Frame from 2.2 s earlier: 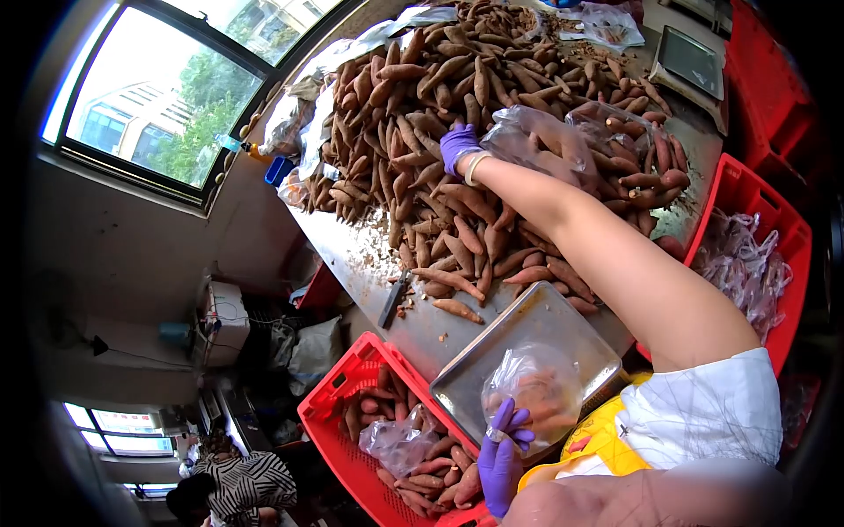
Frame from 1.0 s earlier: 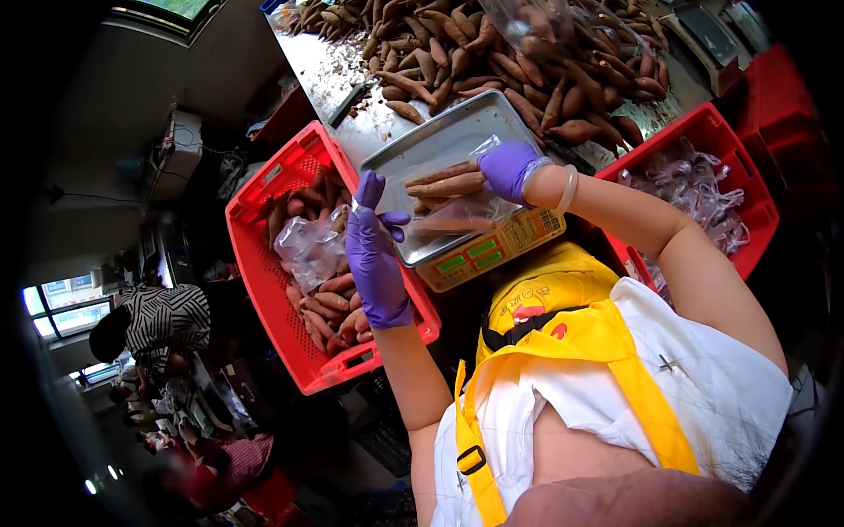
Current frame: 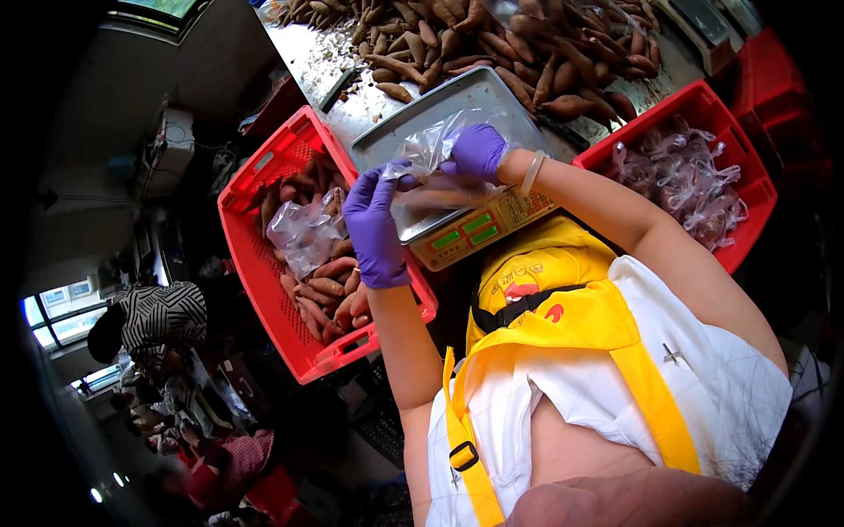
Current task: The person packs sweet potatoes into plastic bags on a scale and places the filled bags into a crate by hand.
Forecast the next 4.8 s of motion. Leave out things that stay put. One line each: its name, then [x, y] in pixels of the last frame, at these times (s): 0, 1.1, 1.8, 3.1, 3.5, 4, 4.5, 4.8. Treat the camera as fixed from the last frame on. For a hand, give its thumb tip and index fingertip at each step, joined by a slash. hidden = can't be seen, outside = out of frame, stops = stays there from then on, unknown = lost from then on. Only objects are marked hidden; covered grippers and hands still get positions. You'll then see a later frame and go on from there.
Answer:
clear plastic bag of sweet potatoes: [442, 165] [455, 164] [453, 151] [433, 162] [441, 156] [442, 160] [447, 154] [450, 140]
long thin sweet potato: [446, 179] [460, 144] hidden [434, 153] [444, 144] [446, 140] [451, 138] hidden
left hand: [387, 173]/[394, 164] [364, 203]/[318, 187] [418, 185]/[418, 168] [363, 193]/[376, 174] [369, 196]/[383, 170] [389, 194]/[373, 181] [397, 184]/[368, 182] [393, 133]/[408, 105]
right hand: [443, 168]/[444, 151] [496, 163]/[500, 159] [475, 158]/[470, 139] [464, 122]/[467, 134] [478, 136]/[473, 125] [502, 147]/[495, 124] [522, 143]/[546, 110] [475, 75]/[456, 76]

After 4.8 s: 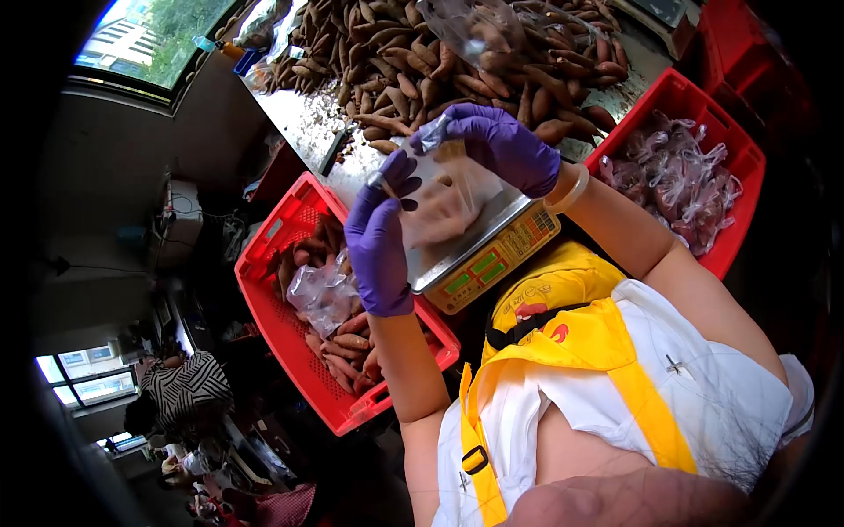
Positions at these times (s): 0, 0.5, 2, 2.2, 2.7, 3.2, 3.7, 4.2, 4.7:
clear plastic bag of sweet potatoes: [442, 198] [454, 209] [453, 215] [444, 213] [459, 189] [440, 225] [467, 204] stops
left hand: [391, 200]/[399, 172] [411, 243]/[400, 215] [450, 197]/[444, 182] [401, 206]/[396, 198] [433, 183]/[425, 171] [366, 337]/[348, 327] [360, 379]/[343, 371] [369, 381]/[361, 368] [382, 376]/[379, 363]
right hand: [453, 134]/[437, 138] [465, 208]/[454, 210] [431, 186]/[413, 172] [458, 186]/[458, 189] [462, 195]/[443, 161] [444, 208]/[435, 199] [466, 182]/[464, 170] [470, 187]/[471, 175] [476, 186]/[479, 169]

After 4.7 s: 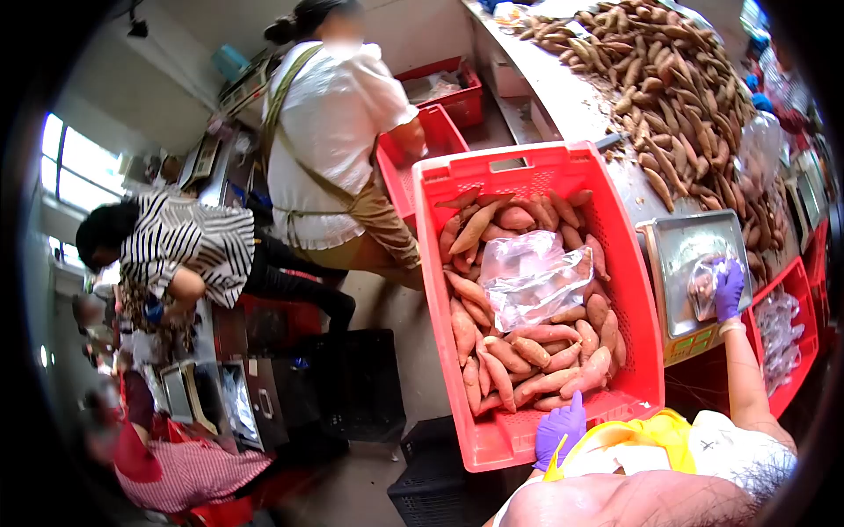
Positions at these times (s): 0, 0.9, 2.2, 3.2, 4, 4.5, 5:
tied labelled bag of sweet potatoes: hidden hidden hidden hidden [799, 316] [799, 316] [779, 320]
left hand: [576, 410]/[576, 393] [602, 366]/[606, 347] [630, 178]/[601, 149] [624, 181]/[602, 151] [614, 191]/[595, 151] [594, 191]/[569, 149] [607, 191]/[582, 150]
right hand: [722, 272]/[726, 260] [754, 255]/[757, 231] [592, 111]/[577, 81] [731, 142]/[731, 136] [777, 322]/[775, 314] [776, 326]/[777, 321] [772, 318]/[769, 319]

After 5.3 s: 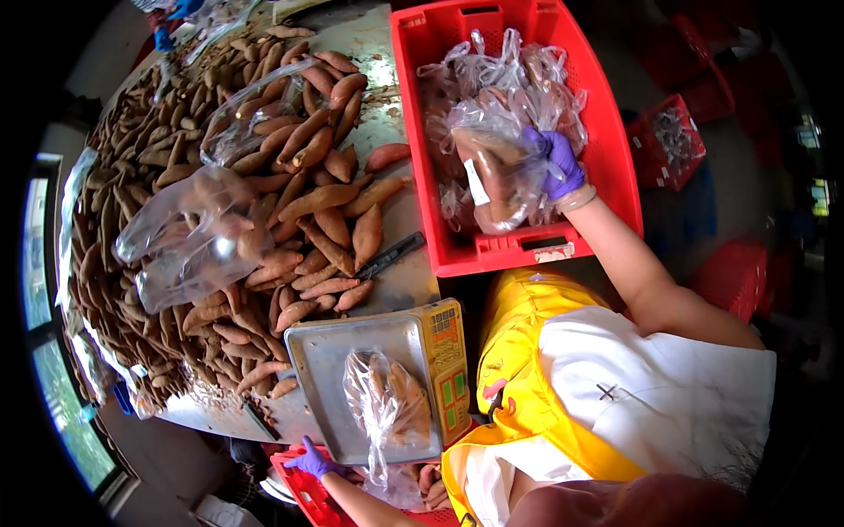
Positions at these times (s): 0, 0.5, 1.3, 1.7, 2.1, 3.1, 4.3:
tied labelled bag of sweet potatoes: [498, 171] [437, 415] [490, 422] [495, 401] [530, 175] hidden hidden
left hand: [304, 438]/[282, 462] [460, 397]/[412, 358] [469, 416]/[471, 390] [476, 381]/[454, 351] [444, 431]/[430, 414] [451, 452]/[438, 439] [390, 455]/[381, 459]
right hand: [529, 138]/[521, 140] [441, 303]/[389, 321] [463, 365]/[452, 335] [472, 338]/[443, 333] [523, 108]/[504, 107] [344, 338]/[297, 307] [239, 420]/[240, 415]

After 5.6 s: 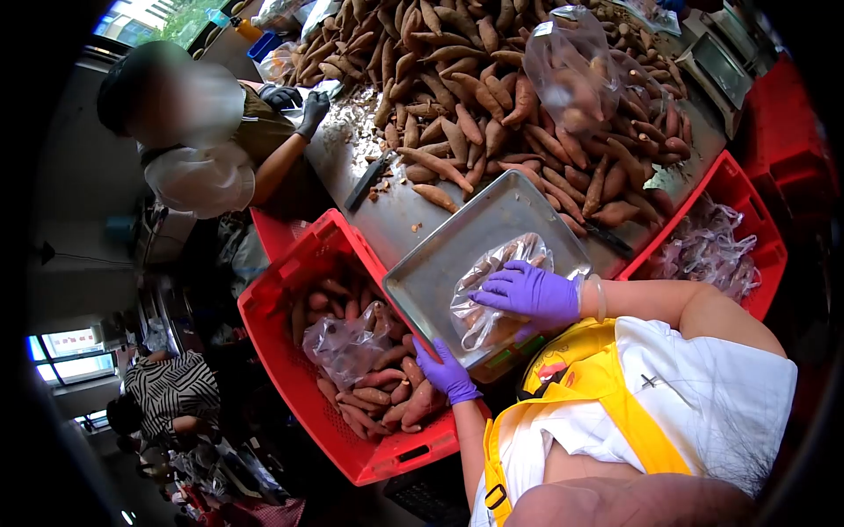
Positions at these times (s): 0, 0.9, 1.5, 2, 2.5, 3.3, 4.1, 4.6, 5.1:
clear plastic bag of sweet potatoes: [498, 290] [498, 290] [498, 290] [498, 290] [498, 290] [498, 290] [498, 290] [498, 290] [493, 318]
short sweet potato with cut end: [421, 173] [409, 181] [403, 186] [390, 192] [365, 183] hidden hidden hidden hidden
left hand: [436, 340]/[416, 336] [439, 339]/[419, 337] [438, 339]/[418, 337] [437, 339]/[416, 338] [440, 338]/[416, 338] [439, 338]/[414, 339] [440, 338]/[413, 340] [438, 338]/[416, 338] [420, 346]/[418, 336]
right hand: [514, 337]/[476, 297] [411, 177]/[409, 174] [405, 190]/[394, 181] [400, 196]/[397, 186] [366, 190]/[371, 188] [219, 279]/[221, 285] [535, 298]/[520, 242] [520, 345]/[497, 287] [511, 337]/[484, 290]

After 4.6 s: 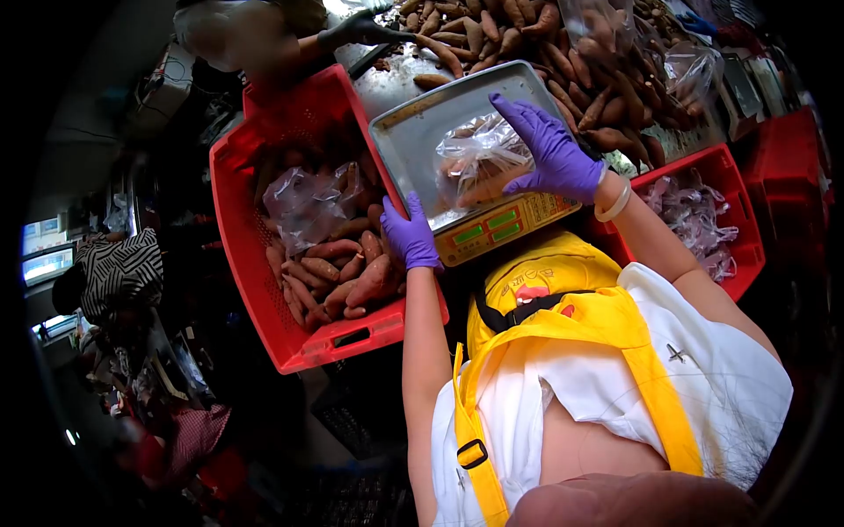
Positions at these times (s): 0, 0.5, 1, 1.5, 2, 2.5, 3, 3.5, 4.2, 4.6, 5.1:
clear plastic bag of sweet potatoes: [484, 162] [480, 164] [498, 163] [498, 163] [554, 150] [667, 209] [690, 242] [682, 247] [672, 246] [675, 247] [669, 241]
left hand: [412, 194]/[386, 196] [389, 202]/[388, 199] [381, 228]/[397, 215] [409, 257]/[415, 242] [473, 207]/[448, 173] [620, 241]/[621, 204] [639, 255]/[640, 242] [644, 261]/[646, 246] [654, 226]/[650, 230] [644, 220]/[649, 230] [643, 221]/[638, 234]
right hand: [507, 183]/[498, 101] [495, 186]/[481, 117] [524, 164]/[528, 98] [502, 168]/[499, 107] [560, 124]/[540, 117] [680, 191]/[667, 171] [719, 214]/[698, 212] [671, 227]/[705, 218] [665, 232]/[695, 225] [672, 225]/[696, 220] [665, 207]/[684, 198]

